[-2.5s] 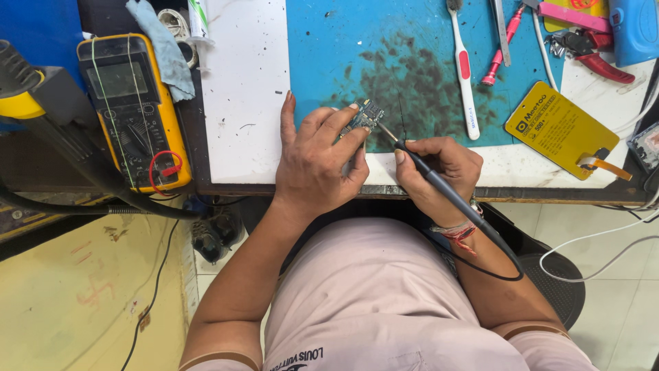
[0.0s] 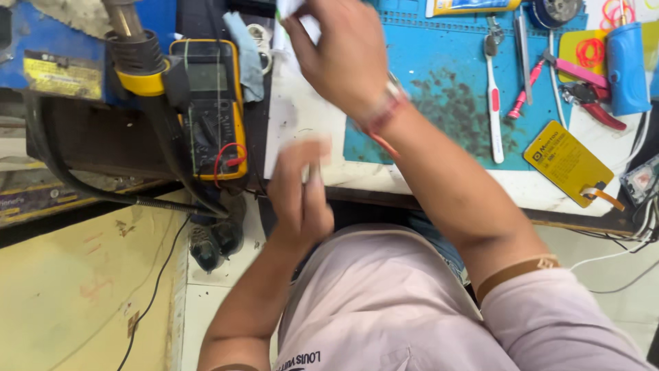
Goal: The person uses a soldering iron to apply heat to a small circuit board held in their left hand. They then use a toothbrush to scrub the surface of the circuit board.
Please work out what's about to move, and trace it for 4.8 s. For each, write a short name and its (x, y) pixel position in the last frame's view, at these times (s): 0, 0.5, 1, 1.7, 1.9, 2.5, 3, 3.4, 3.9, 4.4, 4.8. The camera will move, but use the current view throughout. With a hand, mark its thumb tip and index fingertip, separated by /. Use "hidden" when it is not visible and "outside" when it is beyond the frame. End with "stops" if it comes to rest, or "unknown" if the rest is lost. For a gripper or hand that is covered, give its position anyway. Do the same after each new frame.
small circuit board: hidden (362, 122) (362, 122) (362, 122) (362, 122) (362, 122) (358, 108) stops
white and green flux syringe: (281, 36) (229, 37) (319, 40) (329, 52) (331, 51) (291, 39) (271, 54) stops
metal tweezers: (523, 52) (473, 29) (484, 51) (397, 69) (397, 72) (437, 98) (416, 137) (409, 139) stops
left hand: (311, 171)/(315, 151) (234, 51)/(215, 44) (329, 63)/(320, 41) (341, 63)/(332, 46) (342, 64)/(332, 47) (292, 62)/(278, 39) (366, 139)/(350, 96) (368, 132)/(355, 102) (368, 130)/(352, 98) (369, 130)/(352, 105) (368, 131)/(352, 106)

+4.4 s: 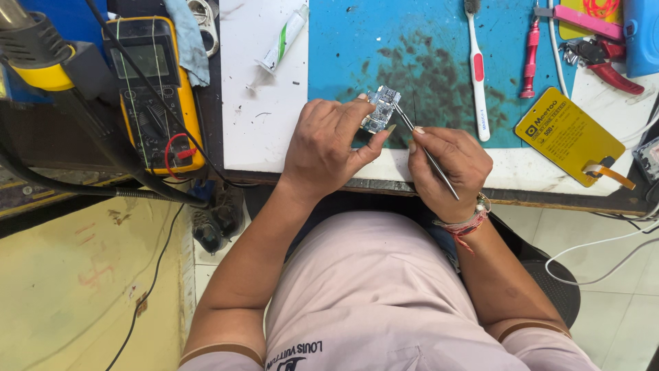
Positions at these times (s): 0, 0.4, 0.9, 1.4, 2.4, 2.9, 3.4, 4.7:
small circuit board: (380, 109) (380, 110) (383, 120) (376, 123) (387, 119) stops
metal tweezers: (426, 151) (427, 151) (566, 42) stops
white and pink toothbrush: (478, 68) (478, 68) (478, 68) (478, 68) (518, 67) (571, 66) (564, 77) (428, 149)
left hand: (386, 134)/(370, 106) (385, 135)/(370, 107) (388, 141)/(376, 102) (378, 138)/(371, 126) (387, 148)/(376, 89) (359, 35)/outside (354, 4)/outside (319, 10)/outside
right hand: (416, 142)/(417, 130) (418, 144)/(420, 133) (398, 82)/(418, 40) (324, 19)/(309, 1) (529, 89)/(535, 84) (569, 114)/(578, 88) (554, 124)/(570, 96) (430, 172)/(422, 141)

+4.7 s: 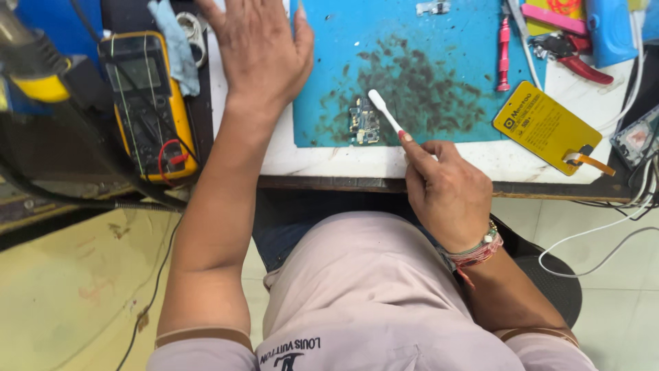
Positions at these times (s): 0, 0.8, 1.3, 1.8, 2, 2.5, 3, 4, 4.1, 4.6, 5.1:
white and pink toothbrush: (407, 140) (401, 125) (406, 138) (398, 136) (421, 86) (427, 83) (419, 112) (426, 108) (423, 126) (431, 110) (444, 92)
left hand: (300, 16)/outside (379, 146)/(361, 73) (377, 145)/(360, 71) (373, 143)/(351, 64) (374, 144)/(359, 69) (368, 143)/(363, 95) (369, 145)/(366, 97) (374, 146)/(369, 97) (374, 144)/(370, 95) (374, 145)/(371, 97) (366, 136)/(373, 98)
right hand: (413, 163)/(403, 134) (406, 165)/(396, 136) (410, 163)/(397, 135) (408, 163)/(393, 136) (419, 117)/(412, 96) (395, 82)/(395, 73) (387, 124)/(380, 112) (395, 122)/(383, 109) (391, 137)/(378, 123) (395, 122)/(385, 108) (417, 111)/(400, 106)

